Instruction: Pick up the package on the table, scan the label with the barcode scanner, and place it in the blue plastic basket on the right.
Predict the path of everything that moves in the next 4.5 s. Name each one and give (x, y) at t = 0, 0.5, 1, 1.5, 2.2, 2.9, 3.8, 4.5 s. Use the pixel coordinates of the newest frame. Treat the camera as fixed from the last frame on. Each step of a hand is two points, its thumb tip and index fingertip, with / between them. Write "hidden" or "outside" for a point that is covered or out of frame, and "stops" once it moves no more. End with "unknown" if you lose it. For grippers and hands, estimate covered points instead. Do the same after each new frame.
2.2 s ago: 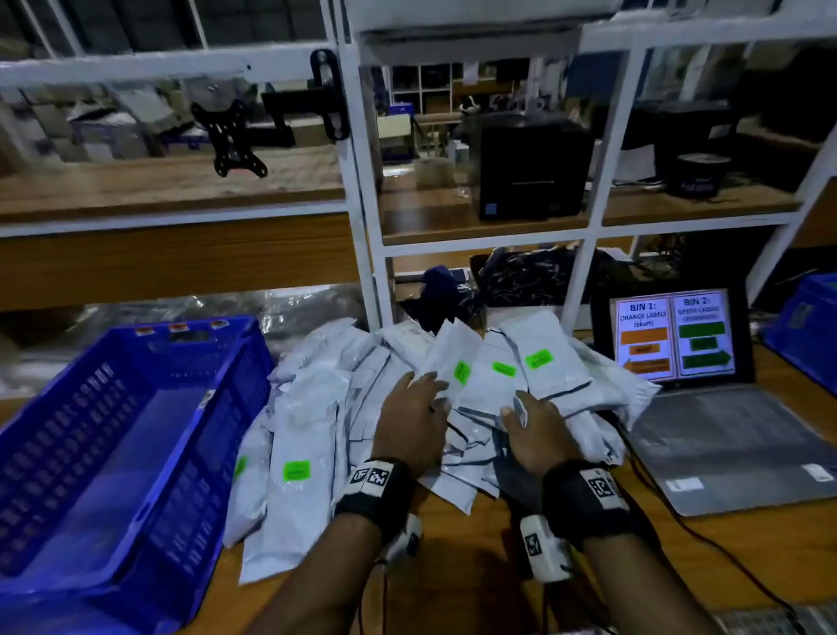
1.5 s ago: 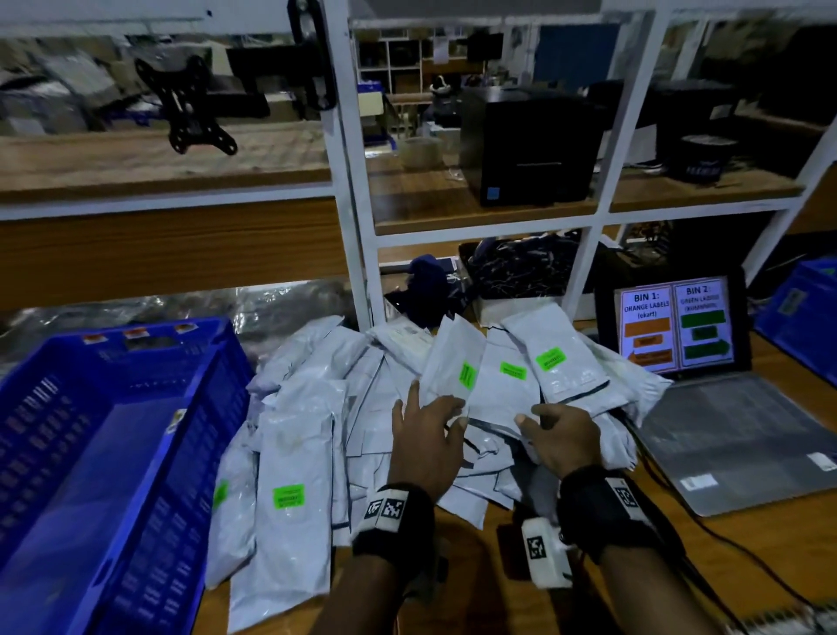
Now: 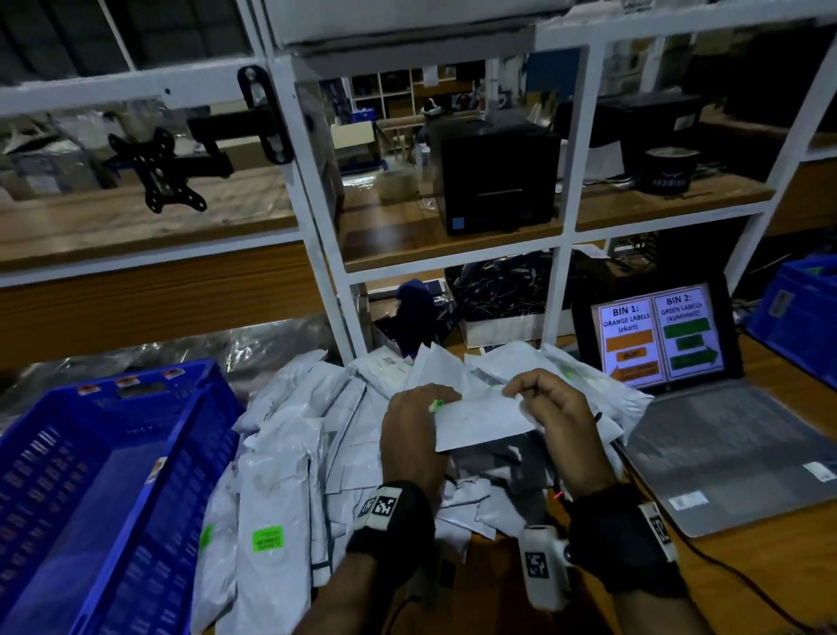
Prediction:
long white package with green label: (484, 419) (440, 358) (471, 349) (477, 361) (526, 391) (548, 397) (566, 387) (569, 385)
black handheld barcode scanner: (526, 478) hidden hidden hidden (611, 527) (741, 450) (687, 450) (676, 452)
left hand: (456, 414)/(457, 400) (429, 354)/(425, 378) (429, 347)/(429, 344) (469, 379)/(479, 369) (526, 401)/(532, 396) (561, 425)/(572, 421) (595, 426)/(602, 422) (593, 426)/(600, 422)
right hand: (526, 397)/(508, 394) (469, 418)/(480, 359) (504, 378)/(491, 380) (545, 390)/(527, 389) (614, 515)/(620, 512) (726, 432)/(725, 460) (670, 425)/(682, 450) (660, 424)/(668, 449)

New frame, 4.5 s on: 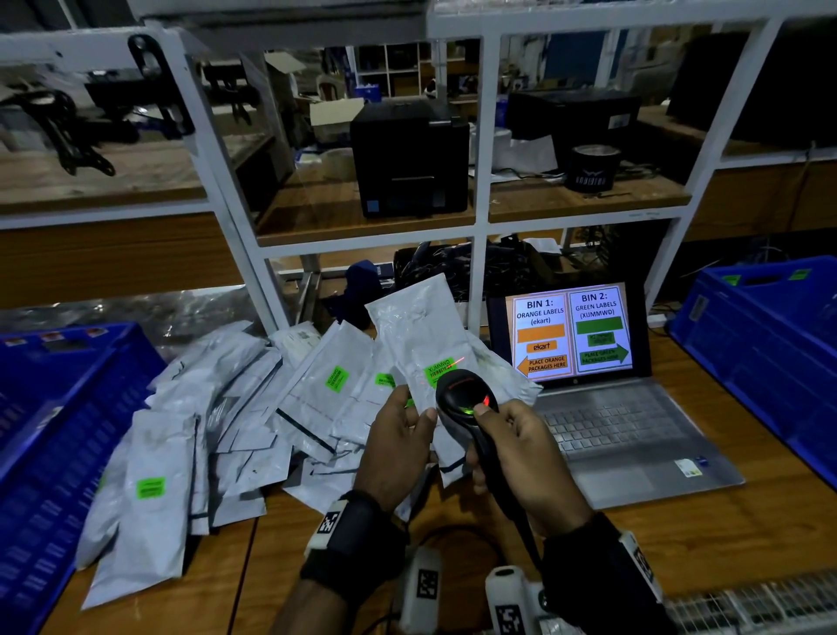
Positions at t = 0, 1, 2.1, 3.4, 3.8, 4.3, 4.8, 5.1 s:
long white package with green label: (432, 367) (416, 374) (561, 417) outside outside (787, 329) (794, 328) (794, 327)
black handheld barcode scanner: (477, 429) (534, 500) (514, 517) stops
left hand: (432, 404)/(430, 400) (411, 409)/(405, 428) (521, 441)/(521, 442) outside/(828, 298) (799, 325)/(781, 296) (802, 331)/(768, 294) stops
right hand: (478, 405)/(485, 428) (535, 526)/(531, 507) (633, 486)/(619, 462) outside outside (793, 349)/(777, 330) (774, 347)/(776, 323) (773, 352)/(759, 333)

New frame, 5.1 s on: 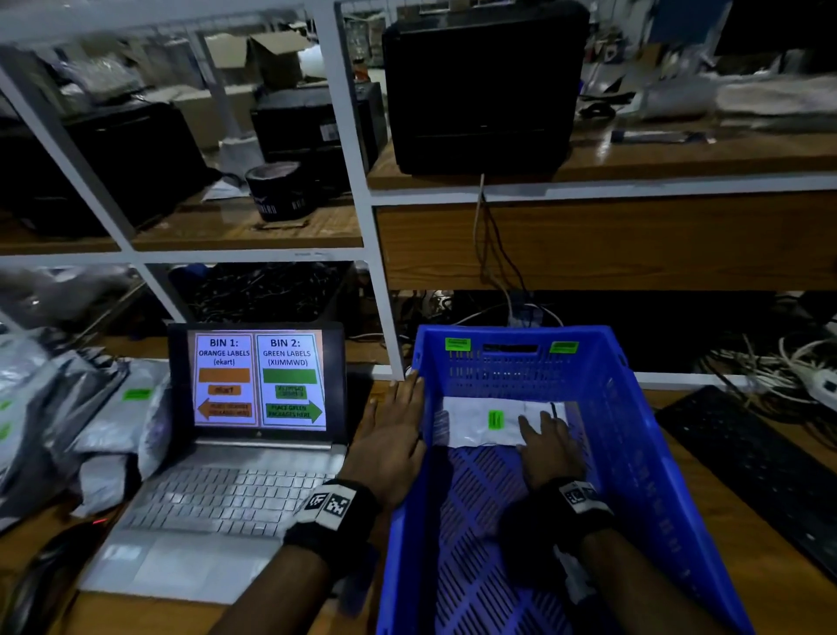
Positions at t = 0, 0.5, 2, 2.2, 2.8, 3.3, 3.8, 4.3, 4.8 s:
small white package with green label: (4, 442) (4, 442) (4, 442) (4, 442) (4, 442) (8, 438) outside outside outside
left hand: (418, 438)/(421, 377) (417, 440)/(422, 377) (196, 577)/(211, 532) outside/(43, 613) outside outside outside outside outside
right hand: (517, 442)/(522, 412) (511, 434)/(529, 417) outside/(203, 612) outside outside outside/(11, 456) outside outside (24, 554)/(56, 556)

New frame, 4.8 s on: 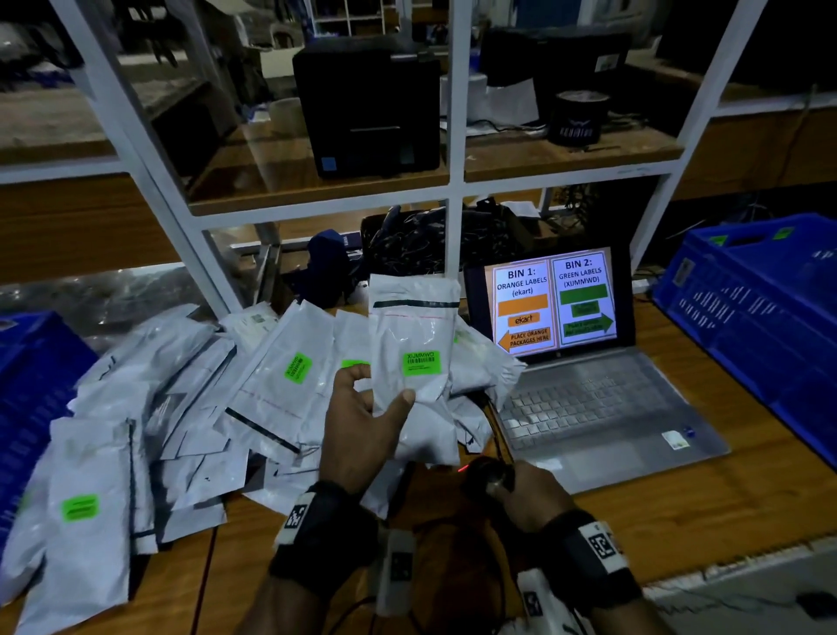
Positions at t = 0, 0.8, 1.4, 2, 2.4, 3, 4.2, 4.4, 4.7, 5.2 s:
small white package with green label: (413, 367) (398, 379) (400, 384) (398, 378) (398, 377) (398, 376) (558, 322) (649, 310) (740, 292) outside
black handheld barcode scanner: (494, 491) (510, 428) (468, 431) (461, 426) (460, 425) (462, 422) (481, 477) stops
left hand: (409, 391)/(381, 372) (419, 415)/(374, 347) (421, 424)/(382, 351) (416, 419)/(380, 347) (416, 417)/(382, 346) (417, 416)/(382, 345) (585, 362)/(552, 294) (682, 346)/(644, 275) (793, 329)/(751, 251) (813, 265)/(768, 218)
right hand: (487, 485)/(501, 483) (505, 404)/(511, 422) (462, 406)/(471, 423) (457, 399)/(459, 418) (453, 397)/(456, 416) (456, 395)/(459, 412) (618, 415)/(600, 420) (738, 342)/(715, 338) (814, 326)/(815, 306) outside

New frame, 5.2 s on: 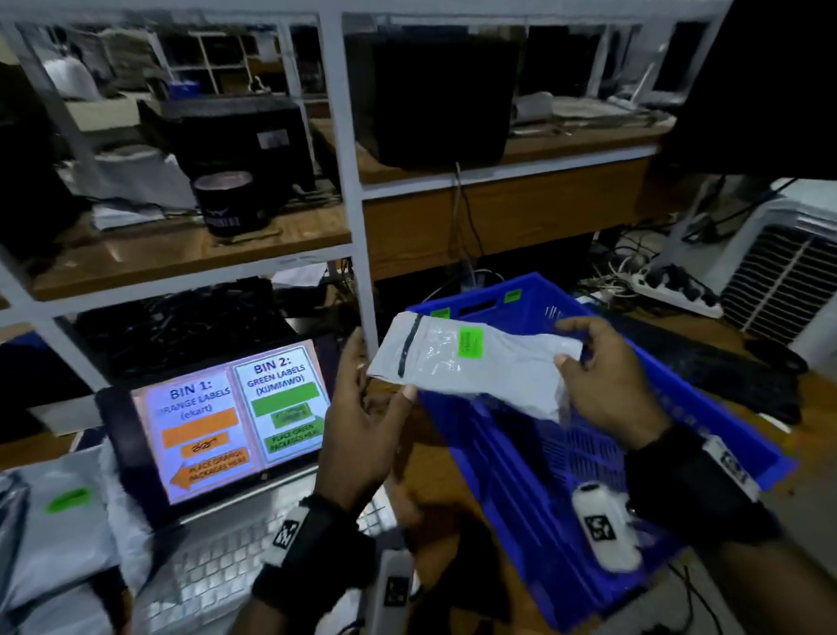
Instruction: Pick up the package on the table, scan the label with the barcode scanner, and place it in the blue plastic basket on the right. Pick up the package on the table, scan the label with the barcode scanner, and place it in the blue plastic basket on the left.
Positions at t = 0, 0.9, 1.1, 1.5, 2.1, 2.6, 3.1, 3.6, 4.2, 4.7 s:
small white package with green label: (473, 364) (480, 370) (478, 371) (484, 370) (481, 380) (481, 380) hidden hidden hidden hidden
left hand: (408, 385)/(363, 330) (468, 374)/(459, 334) (470, 372)/(460, 334) (464, 377)/(458, 337) (427, 401)/(416, 371) (142, 575)/(145, 542) outside outside outside outside
right hand: (560, 357)/(559, 329) (509, 348)/(514, 331) (477, 364)/(483, 352) (469, 367)/(476, 344) (444, 374)/(452, 348) (236, 567)/(257, 519) outside outside outside outside

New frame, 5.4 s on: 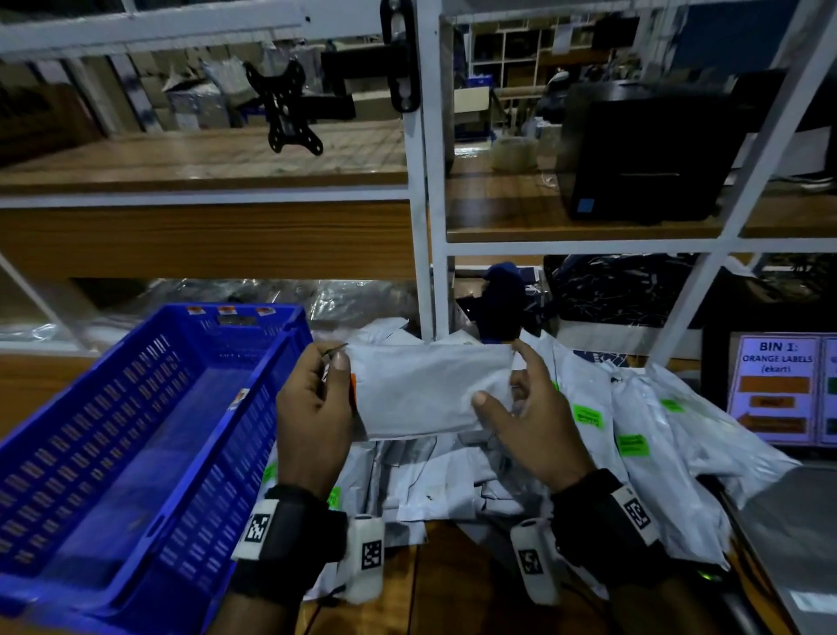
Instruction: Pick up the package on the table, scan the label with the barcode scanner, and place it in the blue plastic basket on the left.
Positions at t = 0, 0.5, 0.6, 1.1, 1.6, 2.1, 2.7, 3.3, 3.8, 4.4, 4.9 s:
white package with orange label: (429, 389) (473, 390) (482, 388) (577, 400) (568, 428) (613, 445) (627, 430) (626, 428) (628, 426) (624, 426) (682, 452)
black handheld barcode scanner: (722, 600) (722, 600) (722, 600) (722, 600) (722, 600) (723, 576) (811, 582) (766, 584) (764, 577) (786, 581) (759, 605)
left hand: (339, 356)/(358, 358) (381, 367)/(376, 354) (385, 366)/(380, 358) (521, 423)/(504, 405) (572, 450)/(552, 446) (627, 475)/(615, 458) (648, 462)/(655, 485) (658, 464)/(646, 452) (663, 463)/(645, 475) (656, 459)/(648, 488) (721, 493)/(723, 478)
right hand: (481, 392)/(506, 343) (540, 394)/(560, 360) (549, 394)/(589, 356) (629, 420)/(648, 407) (731, 514)/(757, 546) (709, 581)/(716, 578) (812, 559)/(814, 588) (792, 571)/(760, 579) (779, 562)/(759, 572) (796, 557)/(796, 581) outside/(764, 612)

